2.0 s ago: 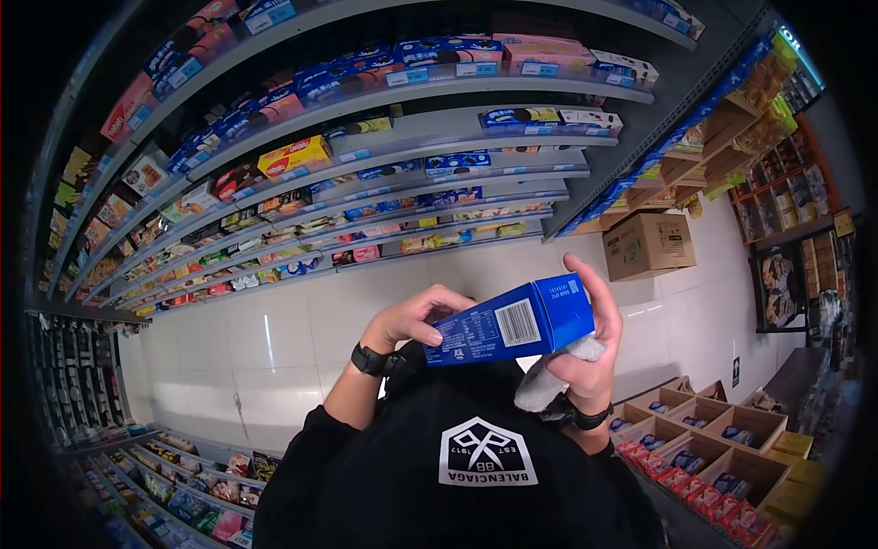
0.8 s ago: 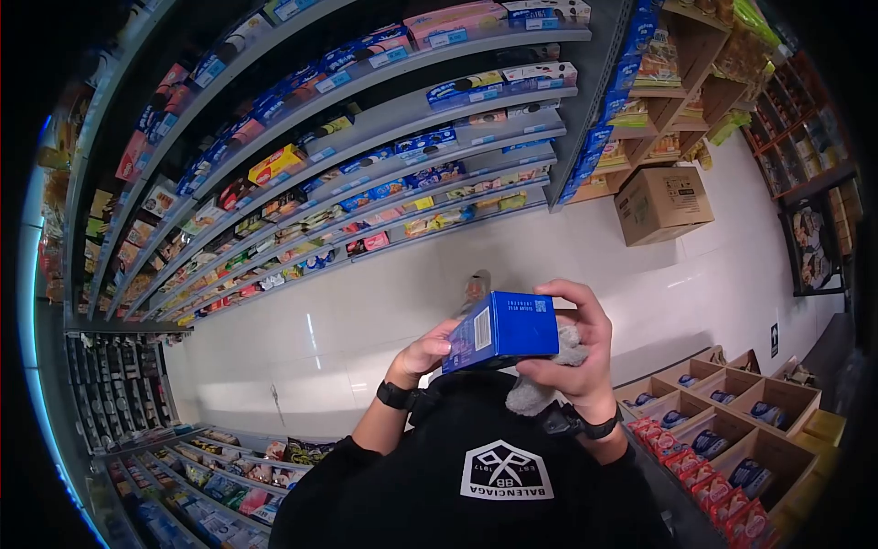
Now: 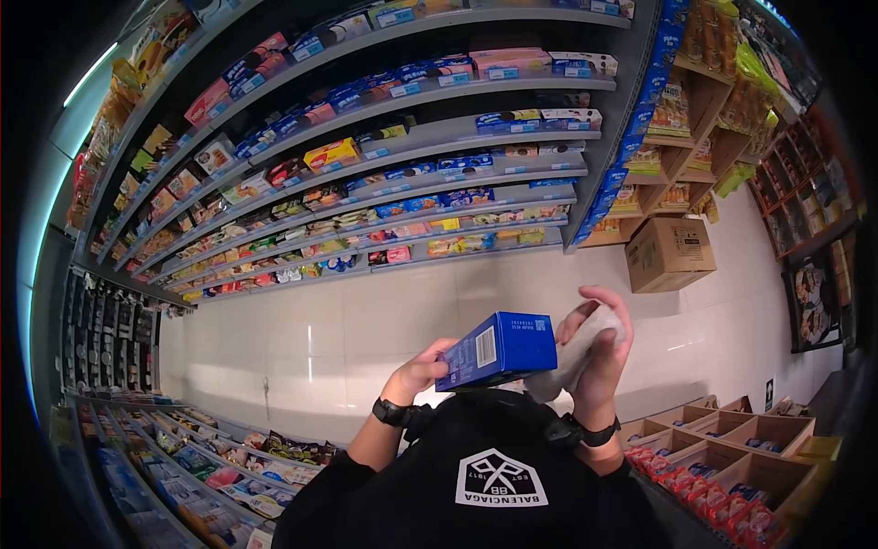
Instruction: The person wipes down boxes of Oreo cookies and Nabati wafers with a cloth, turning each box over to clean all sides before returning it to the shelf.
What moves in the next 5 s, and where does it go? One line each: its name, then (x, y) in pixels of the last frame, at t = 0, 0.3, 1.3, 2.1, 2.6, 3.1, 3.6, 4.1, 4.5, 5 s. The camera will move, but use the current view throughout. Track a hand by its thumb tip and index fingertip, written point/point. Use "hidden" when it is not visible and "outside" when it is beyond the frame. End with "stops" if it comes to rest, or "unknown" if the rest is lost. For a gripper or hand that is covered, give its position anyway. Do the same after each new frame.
blue and green Oreo box: (498, 350) (473, 354) (380, 275) (377, 330) (479, 401) (475, 410) (474, 404) (492, 398) (527, 392) (593, 376)
light gray cloth: (576, 351) (585, 298) (456, 378) (500, 371) (529, 405) hidden hidden hidden hidden hidden
left hand: (440, 366)/(478, 343) (416, 375)/(458, 351) (377, 320)/(425, 301) (428, 370)/(436, 327) (430, 411)/(467, 402) (392, 397)/(449, 397) (385, 409)/(447, 390) (412, 404)/(463, 385) (458, 397)/(502, 374) (550, 375)/(569, 360)
right hand: (590, 336)/(586, 287) (610, 299)/(614, 281) (445, 393)/(442, 371) (481, 372)/(493, 344) (561, 379)/(539, 323) (561, 402)/(542, 331) (556, 385)/(531, 322) (574, 371)/(543, 316) (611, 370)/(579, 310) (663, 361)/(640, 309)

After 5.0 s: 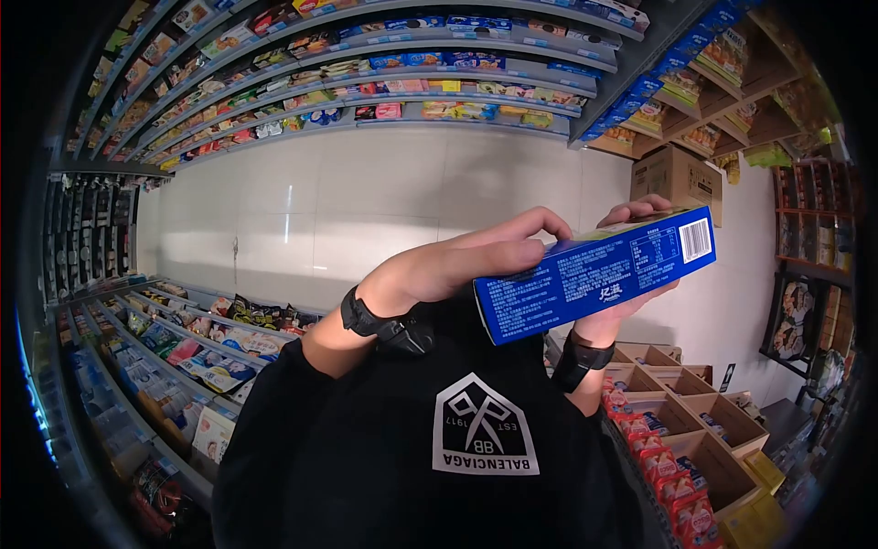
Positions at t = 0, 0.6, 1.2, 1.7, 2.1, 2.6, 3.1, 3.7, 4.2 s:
blue and green Oreo box: (597, 273) (630, 292) (629, 257) (604, 166) (563, 81) (510, 21) outside outside outside
left hand: (545, 246)/(569, 241) (612, 268)/(607, 263) (594, 197)/(606, 217) (523, 71)/(568, 121) (464, 5)/(520, 45) outside/(465, 5) outside outside outside
right hand: (685, 288)/(670, 211) (705, 319)/(700, 242) (712, 303)/(703, 211) (700, 193)/(682, 120) (648, 81)/(634, 43) outside outside outside outside

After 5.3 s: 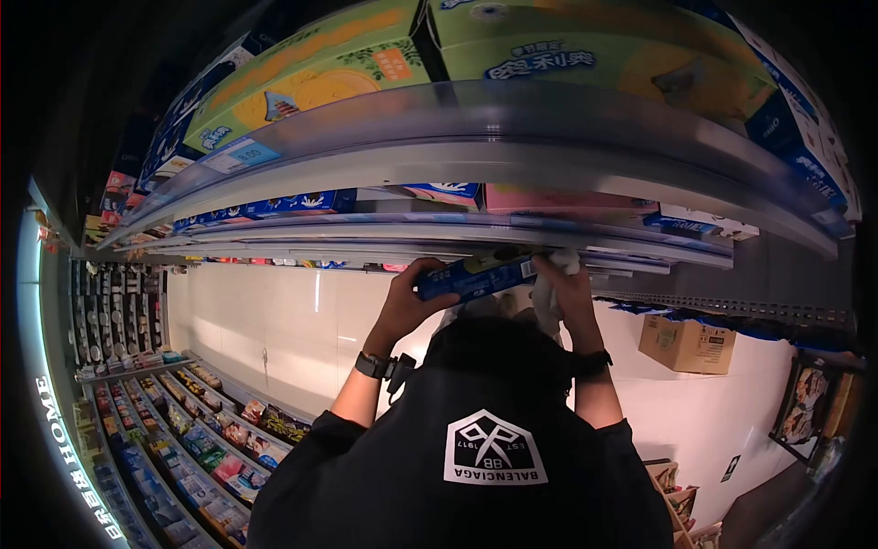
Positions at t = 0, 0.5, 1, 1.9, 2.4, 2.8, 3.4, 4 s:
blue and green Oreo box: (476, 276) (473, 283) (411, 242) (427, 229) stops
light gray cloth: (553, 285) (544, 302) (553, 283) (440, 331) (344, 355) (316, 400) (281, 349) (274, 299)
left hand: (455, 305)/(439, 263) (445, 313)/(434, 263) (407, 250)/(397, 232) (425, 360)/(437, 337) (349, 373)/(359, 356) (313, 404)/(321, 393) (289, 350)/(289, 333) (271, 295)/(272, 283)
right hand: (539, 260)/(541, 256) (529, 286)/(532, 272) (542, 260)/(546, 258) (437, 322)/(447, 300) (354, 384)/(388, 348) (311, 411)/(319, 377) (276, 362)/(275, 334) (272, 302)/(280, 295)

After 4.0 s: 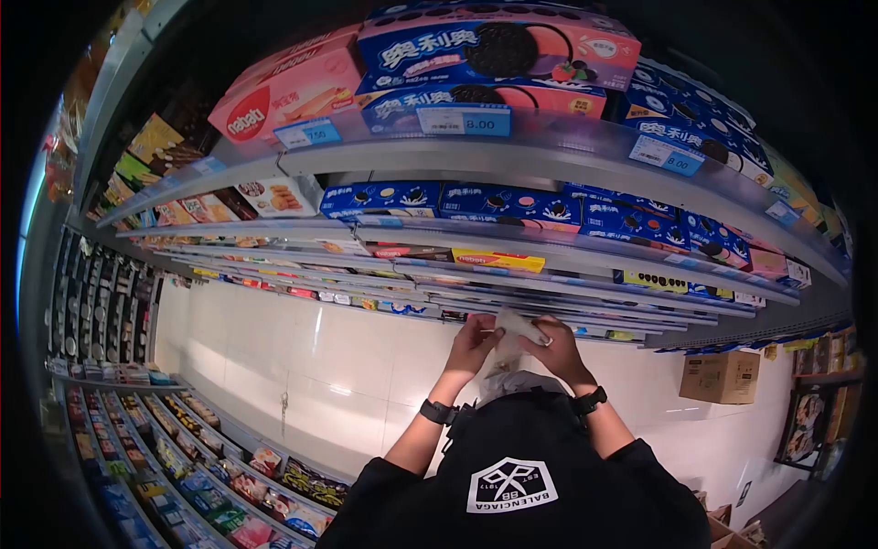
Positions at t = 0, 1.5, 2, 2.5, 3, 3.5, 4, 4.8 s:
light gray cloth: (513, 338) (564, 285) (447, 344) (498, 256) (436, 345) (528, 272) (520, 284) (514, 277)
yellow Nabati wafer box: (498, 259) (486, 299) (484, 283) (441, 335) (434, 372) (476, 343) (481, 347) (425, 343)
left hand: (499, 333)/(496, 318) (496, 355)/(423, 270) (496, 335)/(424, 278) (454, 398)/(363, 329) (450, 364)/(427, 335) (473, 387)/(475, 372) (441, 357)/(441, 326) (463, 380)/(431, 342)
right hand: (523, 340)/(531, 333) (566, 294)/(566, 267) (465, 382)/(440, 363) (508, 281)/(504, 256) (451, 387)/(432, 358) (542, 286)/(531, 270) (502, 328)/(502, 288) (508, 320)/(513, 279)

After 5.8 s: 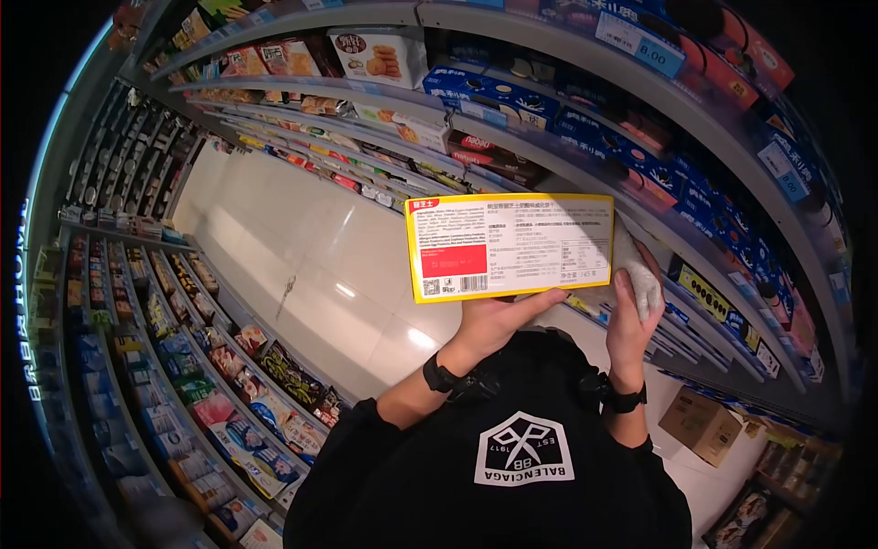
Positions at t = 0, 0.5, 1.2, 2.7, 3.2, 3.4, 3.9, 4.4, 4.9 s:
light gray cloth: (635, 272) (650, 268) (648, 327) (661, 352) (670, 347) (666, 351) (670, 393) (639, 394) (586, 397)
yellow Nabati wafer box: (510, 247) (529, 254) (547, 268) (559, 303) (576, 312) (578, 313) (613, 329) (578, 337) (555, 370)
left hand: (555, 300)/(551, 260) (571, 312)/(569, 272) (586, 324)/(584, 284) (588, 367)/(587, 318) (592, 374)/(593, 326) (566, 370)/(562, 307) (550, 372)/(539, 259) (526, 395)/(482, 255) (585, 414)/(591, 346)
right hand: (616, 275)/(630, 242) (629, 265)/(641, 231) (642, 331)/(649, 298) (650, 339)/(653, 316) (666, 332)/(657, 283) (669, 328)/(655, 292) (700, 374)/(678, 306) (659, 382)/(641, 316) (572, 376)/(574, 328)

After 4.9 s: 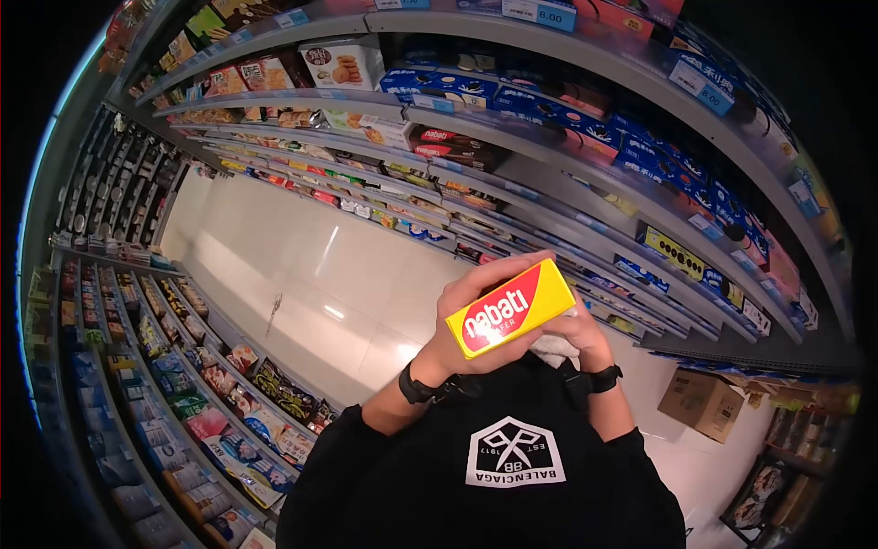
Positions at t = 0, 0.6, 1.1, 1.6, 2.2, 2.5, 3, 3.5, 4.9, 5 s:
light gray cloth: (554, 346) (582, 346) (589, 327) (642, 312) (635, 333) (633, 330) (626, 339) (594, 323) (535, 327) (533, 324)
yellow Nabati wafer box: (510, 307) (497, 256) (513, 245) (536, 285) (533, 271) (532, 269) (530, 272) (509, 257) stops
left hand: (540, 336)/(524, 253) (469, 295)/(405, 200) (482, 282)/(424, 198) (501, 300)/(477, 240) (489, 266)/(468, 232) (481, 256)/(437, 216) (474, 255)/(429, 217) (499, 359)/(517, 271) (439, 230)/(505, 232) (440, 228)/(509, 234)
right hand: (535, 323)/(532, 279) (587, 270)/(550, 275) (600, 273)/(578, 257) (597, 318)/(607, 274) (604, 301)/(619, 280) (602, 297)/(620, 277) (604, 302)/(621, 287) (556, 294)/(583, 276) (528, 291)/(554, 243) (521, 292)/(548, 240)

